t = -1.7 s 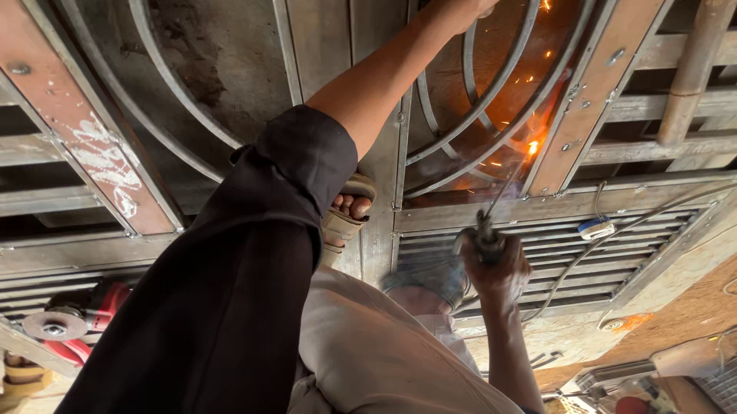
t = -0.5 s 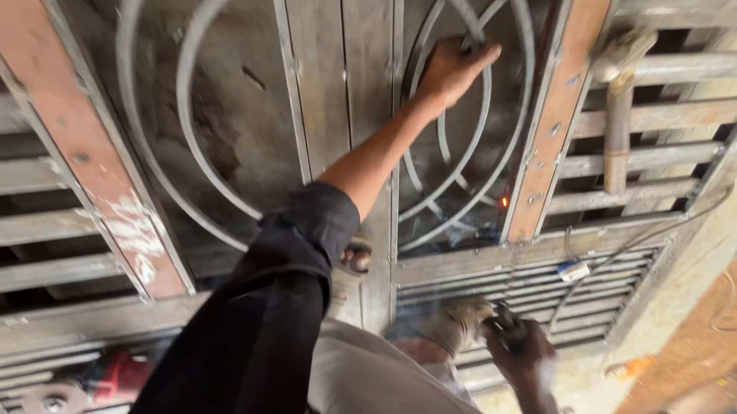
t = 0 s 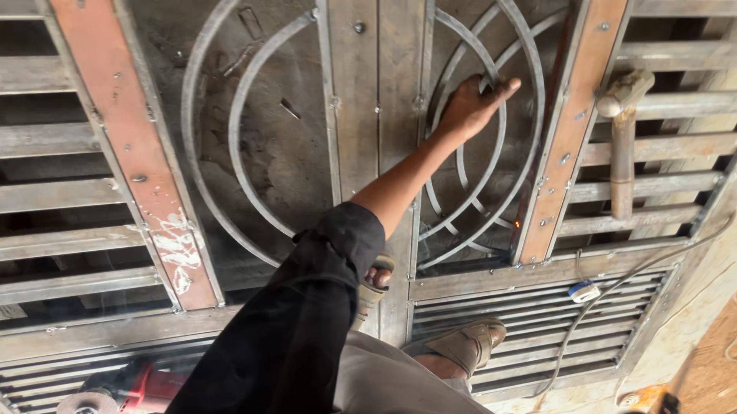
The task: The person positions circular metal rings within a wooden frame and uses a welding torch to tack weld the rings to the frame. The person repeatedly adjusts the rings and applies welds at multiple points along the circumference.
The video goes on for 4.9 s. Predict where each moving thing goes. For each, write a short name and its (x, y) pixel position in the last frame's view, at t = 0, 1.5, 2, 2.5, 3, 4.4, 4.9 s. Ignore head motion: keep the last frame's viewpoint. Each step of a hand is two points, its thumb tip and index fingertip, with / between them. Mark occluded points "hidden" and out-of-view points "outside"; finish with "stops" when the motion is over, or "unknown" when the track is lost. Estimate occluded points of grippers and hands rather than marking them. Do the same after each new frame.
black welding electrode holder: (668, 406) outside (708, 169) stops
smaller curved metal ring segment: (464, 121) (489, 114) (468, 137) (470, 139) (476, 148) (472, 138) (474, 132)
left hand: (517, 83)/(494, 107) (533, 92)/(498, 90) (508, 140)/(464, 133) (514, 173)/(455, 141) (516, 175)/(460, 140) (517, 170)/(458, 129) (517, 167)/(463, 132)
right hand: (597, 386)/(611, 380) (700, 102)/outside (656, 93)/(664, 72) (587, 29)/(582, 25) (614, 18)/(603, 15) (591, 33)/(584, 25) (552, 69)/(561, 74)

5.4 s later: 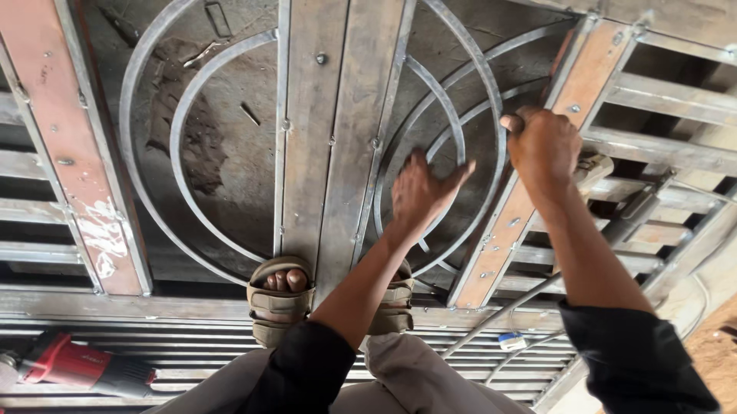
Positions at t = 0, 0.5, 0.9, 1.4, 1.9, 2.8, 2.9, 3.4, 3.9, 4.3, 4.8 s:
black welding electrode holder: (632, 215) (632, 215) (632, 215) (632, 215) (632, 215) (632, 215) (632, 215) (632, 215) (632, 215) (632, 215) (618, 228)
smaller curved metal ring segment: (431, 152) (430, 140) (434, 152) (416, 191) (427, 188) (425, 179) (428, 177) (426, 181) (427, 175) (415, 177) (415, 170)
left hand: (474, 168)/(428, 156) (490, 126)/(459, 130) (433, 148)/(447, 143) (431, 232)/(410, 206) (439, 236)/(395, 185) (413, 242)/(388, 173) (416, 243)/(393, 174) (426, 246)/(397, 176) (440, 227)/(403, 171) (437, 224)/(397, 167) (435, 221)/(397, 165)
right hand: (507, 119)/(514, 125) (539, 120)/(535, 95) (523, 144)/(528, 105) (554, 100)/(549, 79) (570, 96)/(565, 81) (576, 99)/(574, 91) (574, 99)/(572, 91) (569, 106)/(568, 101) (556, 98)/(558, 97) (599, 126)/(590, 105) (595, 244)/(634, 238)

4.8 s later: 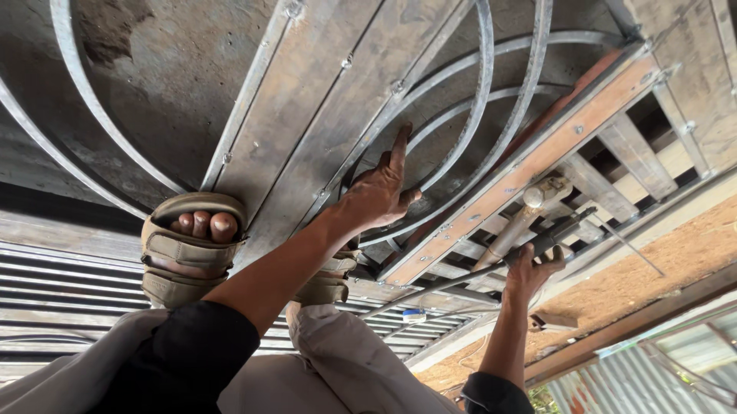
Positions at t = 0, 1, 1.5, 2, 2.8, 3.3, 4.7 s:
black welding electrode holder: (549, 238) (526, 192) (532, 185) (524, 185) (527, 185) (528, 205) (601, 244)
smaller curved metal ring segment: (415, 138) (410, 146) (407, 142) (403, 145) (402, 141) (402, 141) (410, 108)
left hand: (418, 197)/(398, 126) (412, 200)/(394, 135) (407, 199)/(390, 134) (402, 201)/(386, 133) (404, 197)/(386, 135) (401, 197)/(386, 135) (421, 166)/(386, 127)
right hand: (527, 248)/(556, 249) (510, 209)/(528, 208) (512, 203)/(528, 204) (507, 204)/(520, 204) (511, 204)/(521, 203) (507, 213)/(519, 214) (564, 246)/(558, 244)

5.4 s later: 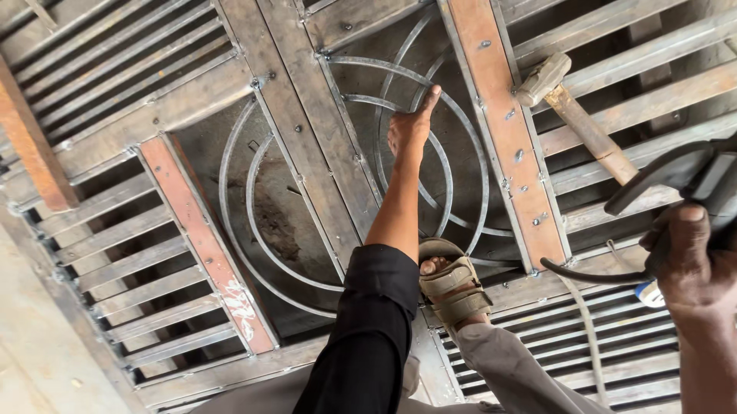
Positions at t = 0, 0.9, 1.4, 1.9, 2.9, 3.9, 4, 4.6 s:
black welding electrode holder: (708, 195) (688, 195) (671, 205) (596, 164) (481, 164) (482, 162) (484, 164) (562, 225)
smaller curved metal ring segment: (412, 121) (405, 137) (405, 147) (400, 157) (399, 138) (397, 138) (399, 140) (395, 147)
left hand: (440, 89)/(409, 116) (430, 134)/(411, 146) (436, 149)/(403, 152) (444, 181)/(411, 186) (446, 182)/(406, 179) (424, 148)/(388, 163) (422, 141)/(394, 156) (419, 144)/(394, 154)
right hand: (683, 217)/(662, 231) (685, 178)/(676, 178) (674, 183)/(666, 183) (599, 172)/(592, 164) (478, 155)/(469, 153) (484, 151)/(469, 157) (484, 152)/(472, 154) (585, 216)/(545, 221)

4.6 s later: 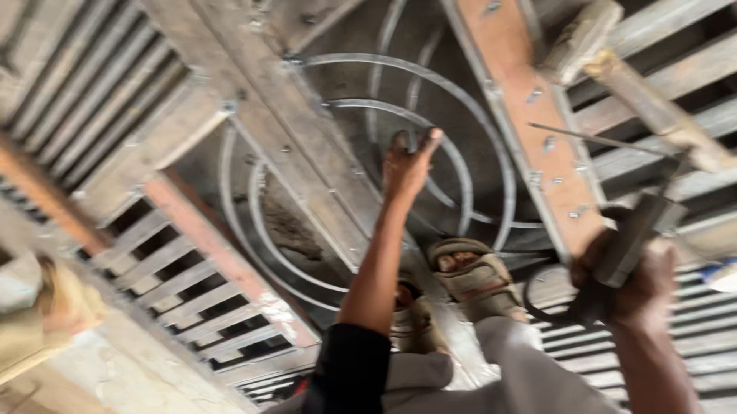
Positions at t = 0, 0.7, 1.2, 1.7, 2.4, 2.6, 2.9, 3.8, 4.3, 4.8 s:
black welding electrode holder: (631, 244) (632, 313) (719, 350) (589, 288) (516, 272) (511, 268) (516, 266) (531, 265) (517, 261) (517, 269)
smaller curved metal ring segment: (412, 132) (453, 89) (472, 69) (433, 96) (349, 109) (342, 111) (345, 111) (347, 113) (350, 115) (356, 116)
left hand: (442, 130)/(413, 137) (430, 114)/(409, 110) (443, 99)/(420, 95) (433, 104)/(418, 103) (422, 115)/(410, 125) (418, 116)/(407, 128) (421, 114)/(407, 128) (428, 115)/(412, 127) (430, 116)/(420, 130) (435, 116)/(424, 126)
right hand: (667, 241)/(608, 231) (712, 306)/(665, 285) outside/(716, 324) (615, 261)/(570, 272) (524, 257)/(510, 266) (518, 253)/(509, 265) (520, 249)/(512, 265) (536, 249)/(516, 259) (525, 253)/(507, 262) (521, 260)/(518, 262)

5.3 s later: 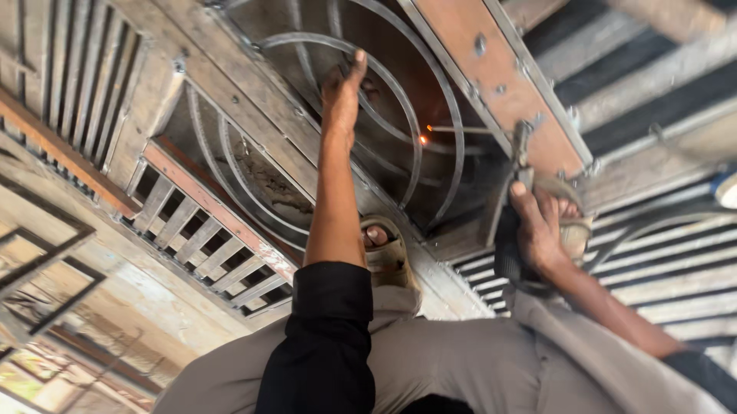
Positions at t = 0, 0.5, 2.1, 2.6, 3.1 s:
black welding electrode holder: (514, 207) (532, 218) hidden outside outside
smaller curved metal ring segment: (348, 71) (364, 79) (423, 52) stops
left hand: (350, 50)/(352, 60) (330, 49)/(348, 65) (48, 277)/(22, 270) (208, 197)/(188, 176) (223, 215)/(213, 205)
right hand: (520, 205)/(516, 189) (558, 200)/(527, 206) unknown

